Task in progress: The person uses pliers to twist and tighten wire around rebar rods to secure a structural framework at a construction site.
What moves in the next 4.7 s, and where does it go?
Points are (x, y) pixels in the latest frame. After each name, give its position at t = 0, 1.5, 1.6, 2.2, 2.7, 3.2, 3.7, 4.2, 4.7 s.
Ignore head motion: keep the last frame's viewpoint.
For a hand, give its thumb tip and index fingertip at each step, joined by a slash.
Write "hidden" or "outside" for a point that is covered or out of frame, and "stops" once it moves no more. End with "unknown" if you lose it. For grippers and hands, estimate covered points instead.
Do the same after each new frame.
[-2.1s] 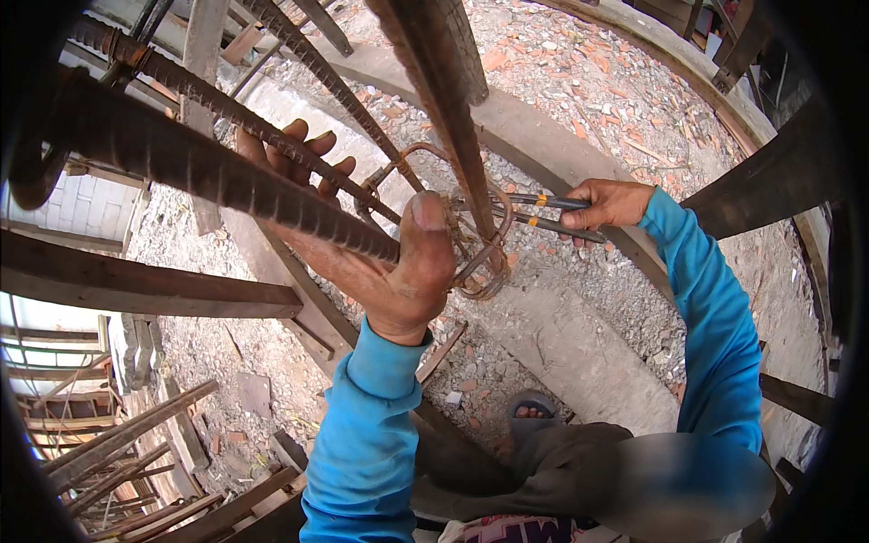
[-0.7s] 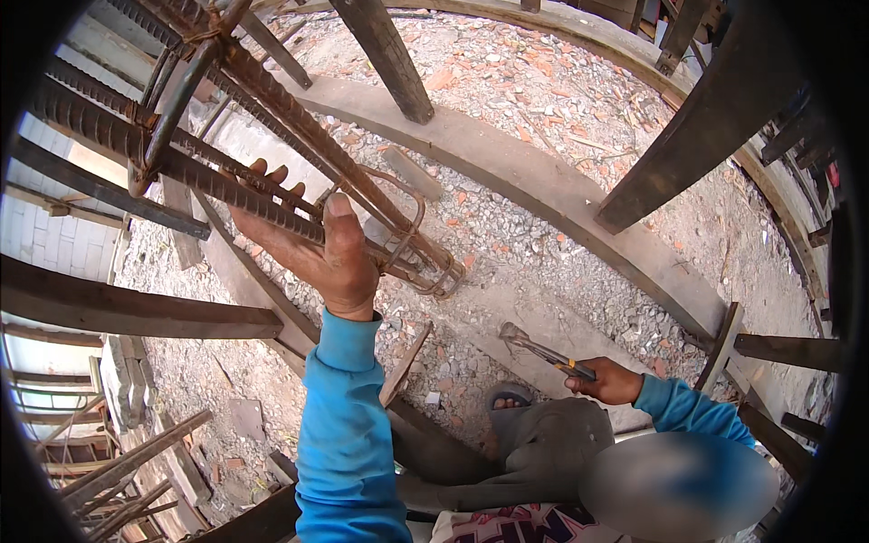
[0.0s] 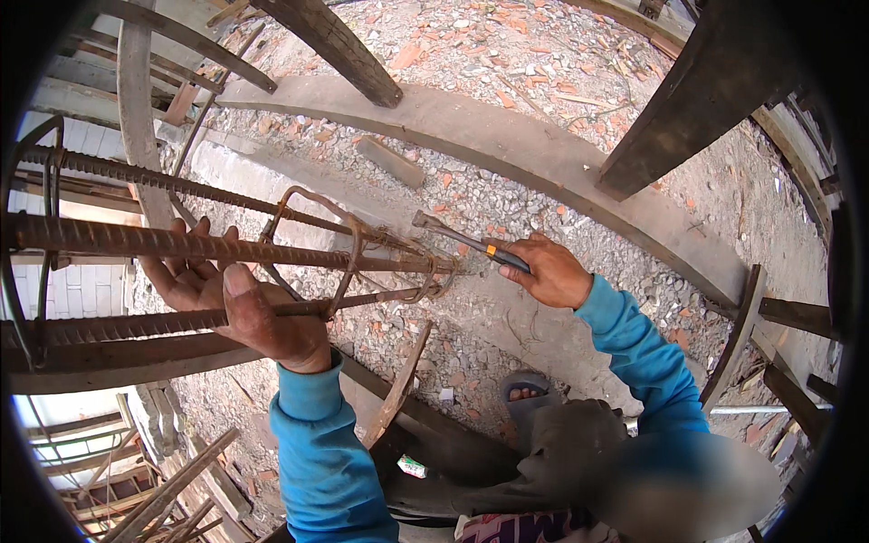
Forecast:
pliers with black and orange handles: (475, 243) (463, 230) (466, 238) (504, 262) (452, 236) (453, 235) (448, 238) (539, 252) (548, 362)
left hand: (227, 265)/(150, 237) (246, 241)/(164, 234) (244, 246)/(161, 237) (232, 248)/(158, 227) (226, 259)/(160, 229) (222, 264)/(167, 221) (216, 267)/(191, 207) (226, 259)/(208, 206) (262, 223)/(167, 212)
right hand: (509, 271)/(497, 242) (520, 227)/(506, 209) (534, 239)/(521, 218) (534, 299)/(515, 263) (483, 237)/(451, 234) (483, 245)/(460, 237) (476, 250)/(467, 247) (572, 265)/(565, 248) (578, 393)/(565, 366)

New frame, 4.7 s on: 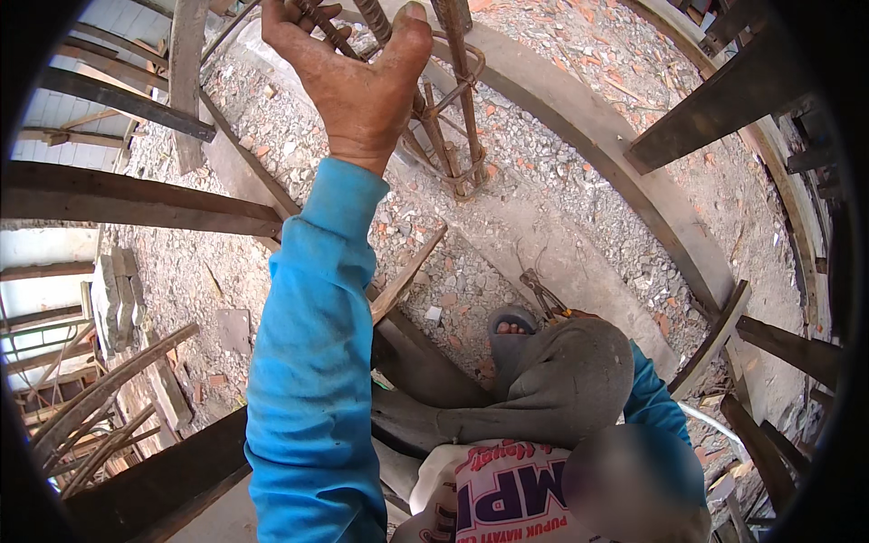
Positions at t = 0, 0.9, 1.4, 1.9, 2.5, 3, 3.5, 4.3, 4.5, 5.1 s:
pliers with black and orange handles: (547, 299) (508, 276) (503, 259) (494, 244) (492, 235) (487, 238) (489, 252) (501, 251) (471, 235) (464, 215)
left hand: (418, 8)/outside (427, 277)/(428, 265) (480, 254)/(487, 258) (487, 230)/(496, 232) (490, 225)/(493, 237) (494, 231)/(502, 245) (460, 241)/(458, 242) (486, 227)/(461, 217) (455, 217)/(428, 207) (447, 198)/(442, 191)
right hand: (571, 336)/(561, 309) (522, 309)/(517, 283) (518, 289)/(513, 262) (499, 273)/(498, 245) (495, 270)/(506, 251) (498, 271)/(499, 280) (496, 296)/(499, 262) (508, 280)/(505, 269) (483, 260)/(480, 250) (470, 244)/(470, 232)

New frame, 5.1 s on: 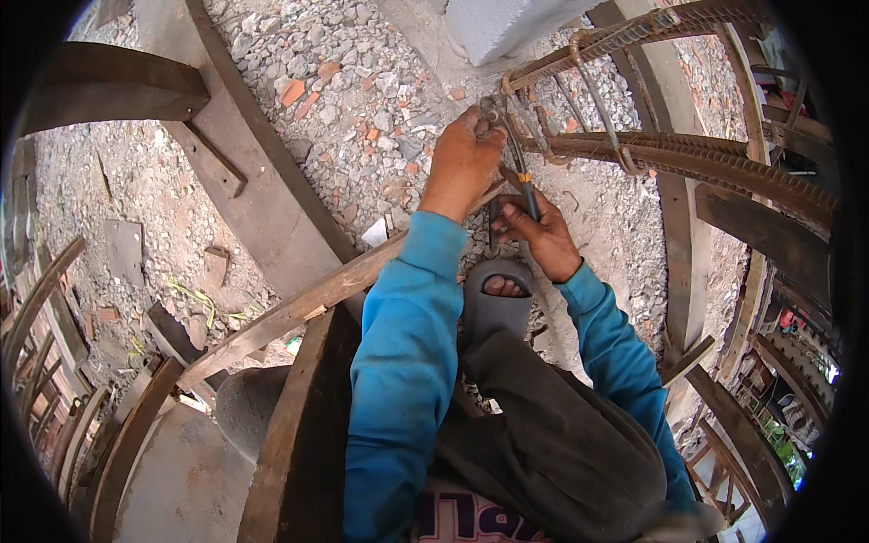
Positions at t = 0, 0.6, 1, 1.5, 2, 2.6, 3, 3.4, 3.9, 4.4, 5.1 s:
pliers with black and orange handles: (513, 163) (511, 143) (506, 144) (532, 223) (521, 161) (521, 160) (525, 173) (519, 165) stops
left hand: (506, 133)/(488, 114) (521, 143)/(477, 102) (520, 145)/(482, 103) (517, 151)/(499, 151) (500, 136)/(494, 127) (497, 136)/(491, 132) (510, 139)/(501, 135) (490, 134)/(487, 120) (486, 130)/(484, 121) (512, 134)/(502, 138) (530, 151)/(515, 152)
right hand: (510, 207)/(505, 185) (505, 207)/(501, 172) (496, 195)/(495, 212) (539, 257)/(532, 252) (519, 207)/(509, 179) (506, 210)/(508, 176) (517, 211)/(506, 199) (513, 211)/(492, 181) (493, 206)/(472, 186) (516, 213)/(492, 208) (503, 217)/(531, 198)

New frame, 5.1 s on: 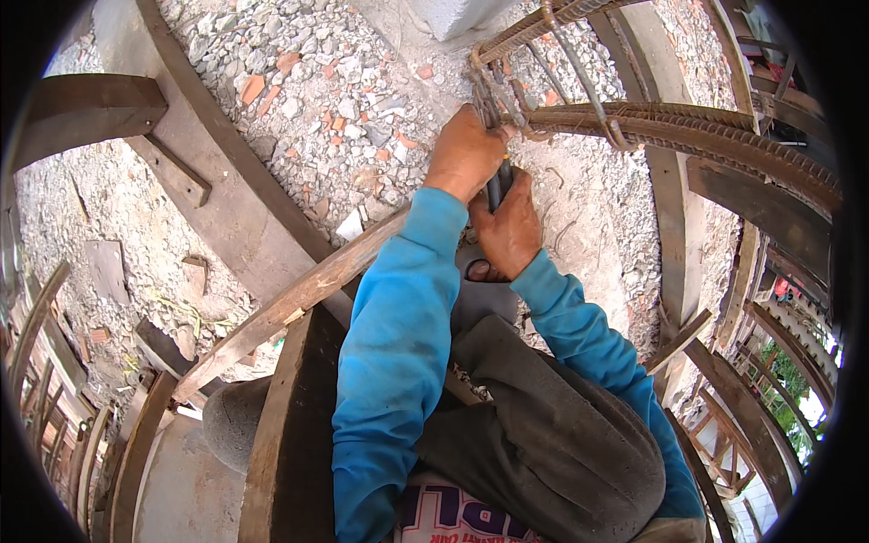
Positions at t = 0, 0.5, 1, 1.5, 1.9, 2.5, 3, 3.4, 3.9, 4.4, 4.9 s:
pliers with black and orange handles: (494, 143) (503, 154) (473, 125) (463, 130) (475, 117) (471, 135) (496, 155) (495, 155) (491, 152) (491, 152) (479, 122)
left hand: (508, 128)/(492, 130) (508, 132)/(494, 126) (450, 113)/(467, 101) (338, 155)/(379, 106) (500, 235)/(458, 163) (508, 124)/(533, 90) (488, 148)/(470, 146) (489, 133)/(492, 143) (489, 132)/(483, 145) (495, 127)/(476, 139) (484, 90)/(464, 125)
right hand: (482, 199)/(512, 176) (530, 196)/(486, 190) (466, 130)/(447, 142) (447, 143)/(433, 148) (469, 131)/(461, 157) (504, 65)/(484, 60) (509, 192)/(484, 207) (517, 173)/(473, 191) (512, 170)/(470, 184) (510, 180)/(475, 180) (505, 146)/(494, 152)

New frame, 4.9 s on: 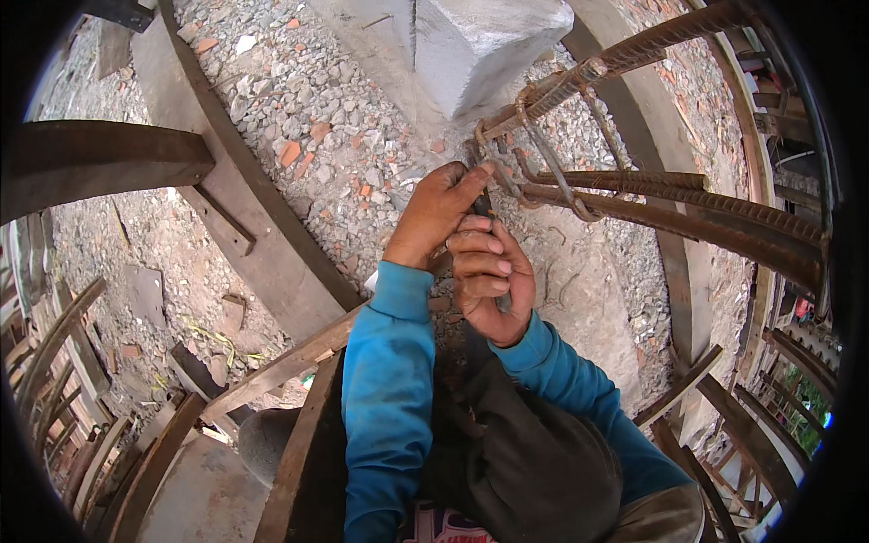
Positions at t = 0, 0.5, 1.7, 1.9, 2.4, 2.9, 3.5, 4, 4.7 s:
pliers with black and orange handles: (481, 197) (512, 213) (501, 207) (460, 199) (519, 205) (505, 214) (502, 217) (516, 208) (526, 291)
left hand: (485, 167)/(471, 196) (460, 197)/(457, 204) (443, 194)/(450, 194) (442, 198)/(449, 198) (445, 195)/(453, 191) (491, 196)/(488, 196) (491, 189)/(476, 201) (504, 198)/(483, 213) (475, 162)/(464, 135)
right hand: (501, 218)/(490, 225) (499, 253)/(511, 268) (521, 236)/(519, 253) (446, 220)/(434, 242) (523, 254)/(531, 252) (521, 256)/(492, 238) (514, 235)/(484, 240) (514, 243)/(512, 264) (530, 328)/(518, 321)

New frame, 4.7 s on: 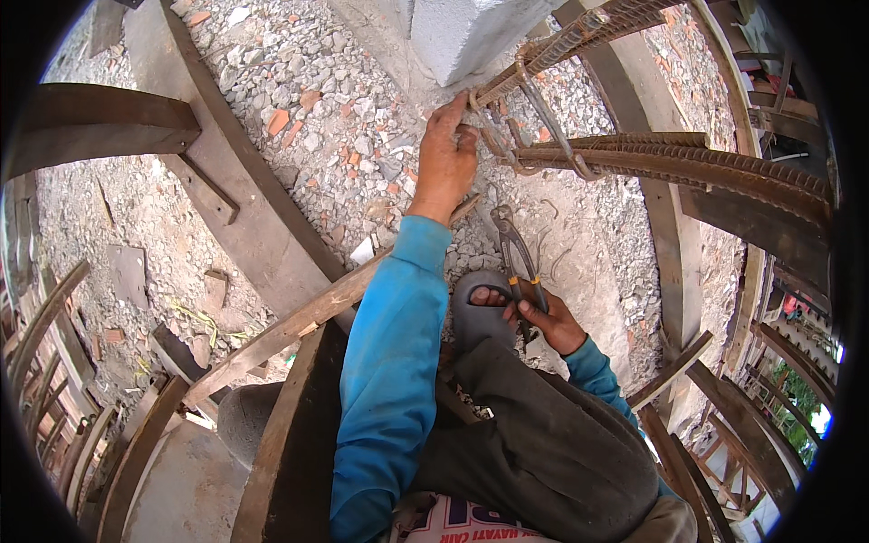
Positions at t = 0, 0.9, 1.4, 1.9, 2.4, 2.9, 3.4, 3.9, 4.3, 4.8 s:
pliers with black and orange handles: (519, 265) (518, 257) (550, 248) (690, 231) (690, 286) (617, 239) (588, 263) (574, 239) (495, 297) (590, 202)
left hand: (470, 130)/(460, 103) (481, 122)/(468, 91) (479, 147)/(469, 116) (462, 206)/(451, 162) unknown
right hand: (523, 303)/(509, 297) (523, 297)/(516, 284) (540, 282)/(526, 259) (662, 260)/(650, 227) (662, 314)/(645, 278) (541, 270)/(528, 254) (558, 290)/(554, 281) (558, 275)/(544, 257) (521, 325)/(512, 291) (581, 248)/(603, 207)

